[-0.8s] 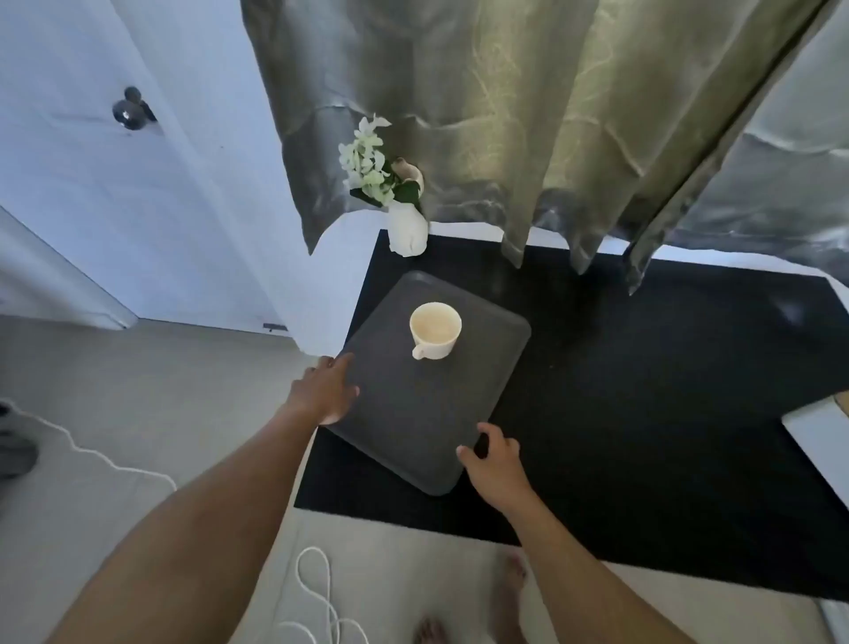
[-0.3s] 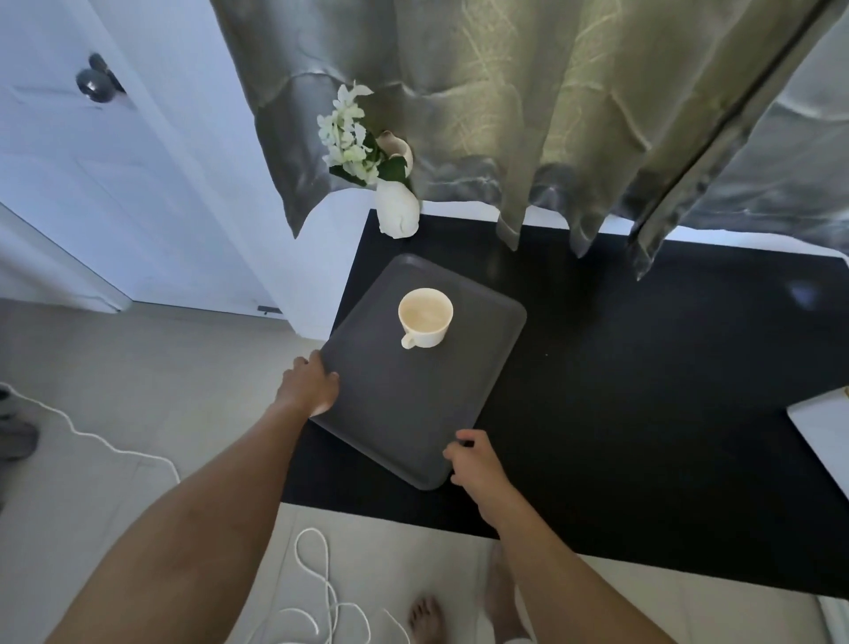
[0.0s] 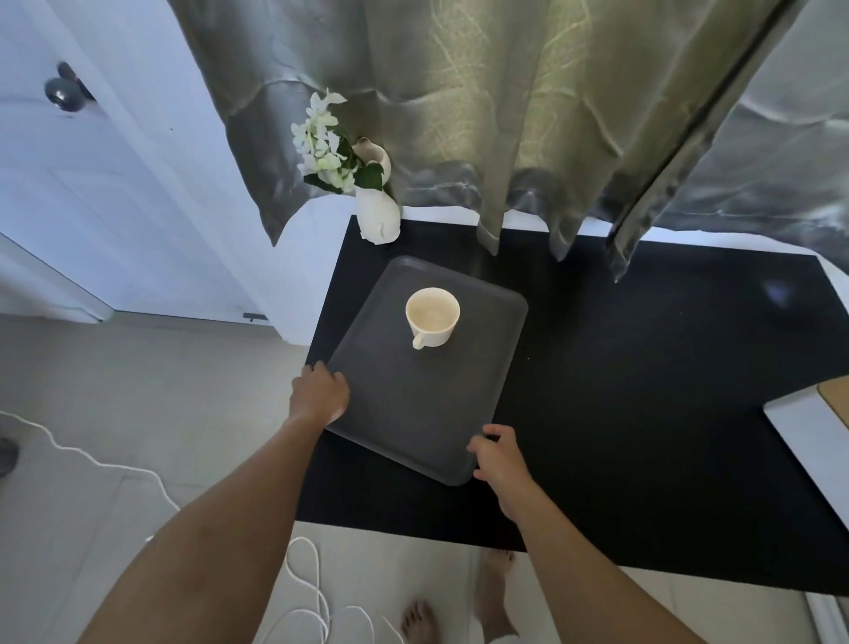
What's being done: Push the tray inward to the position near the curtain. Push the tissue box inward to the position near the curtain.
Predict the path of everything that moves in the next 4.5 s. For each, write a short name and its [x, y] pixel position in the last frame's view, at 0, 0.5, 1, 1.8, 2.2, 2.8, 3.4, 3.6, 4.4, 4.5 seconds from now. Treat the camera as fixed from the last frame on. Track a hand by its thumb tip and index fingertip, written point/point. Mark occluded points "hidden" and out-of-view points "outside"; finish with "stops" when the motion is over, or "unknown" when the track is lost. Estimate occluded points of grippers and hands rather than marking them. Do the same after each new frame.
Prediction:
dark gray tray with cream cup: [424, 369] [458, 350] [473, 312] [479, 303] [466, 306] stops
white tissue box with wooden lid: [817, 436] [817, 436] [817, 436] [817, 436] [817, 436] [817, 436] [825, 455] [822, 456] [761, 364] [747, 355]
left hand: [333, 373]/[321, 372] [368, 368]/[372, 382] [390, 341]/[402, 353] [426, 323]/[413, 314] [501, 312]/[501, 335] [725, 339]/[714, 341] outside outside [775, 325]/[737, 307] [758, 322]/[714, 305]
right hand: [470, 447]/[485, 429] [534, 405]/[548, 396] [551, 356]/[556, 354] [550, 325]/[551, 330] [602, 326]/[588, 338] outside outside outside outside [846, 357]/outside

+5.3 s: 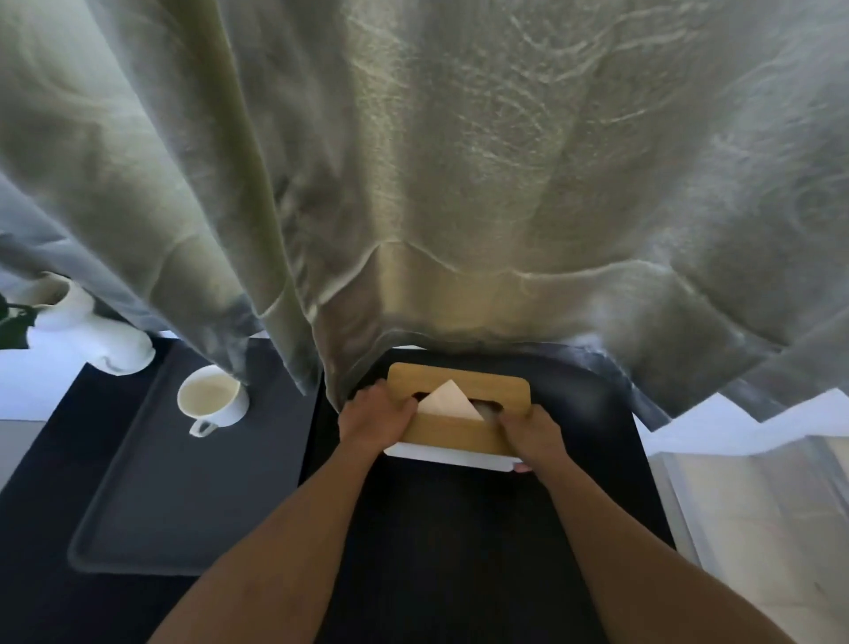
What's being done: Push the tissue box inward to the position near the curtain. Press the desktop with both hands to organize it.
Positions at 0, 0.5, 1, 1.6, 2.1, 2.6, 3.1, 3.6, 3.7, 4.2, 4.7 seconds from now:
white tissue box with wooden lid: [456, 414] [456, 370] [458, 362] [454, 380] [391, 568] [303, 627] stops
left hand: [415, 395]/[396, 396] [415, 350]/[401, 351] [417, 346]/[403, 346] [394, 350]/[386, 351] [326, 511]/[326, 484] outside/[271, 580] outside/[255, 643] outside/[261, 632] outside/[261, 634] outside/[261, 632] outside
right hand: [494, 407]/[514, 418] [494, 361]/[505, 371] [499, 351]/[510, 364] [507, 358]/[517, 359] [463, 519]/[459, 510] outside/[395, 592] outside outside outside outside outside

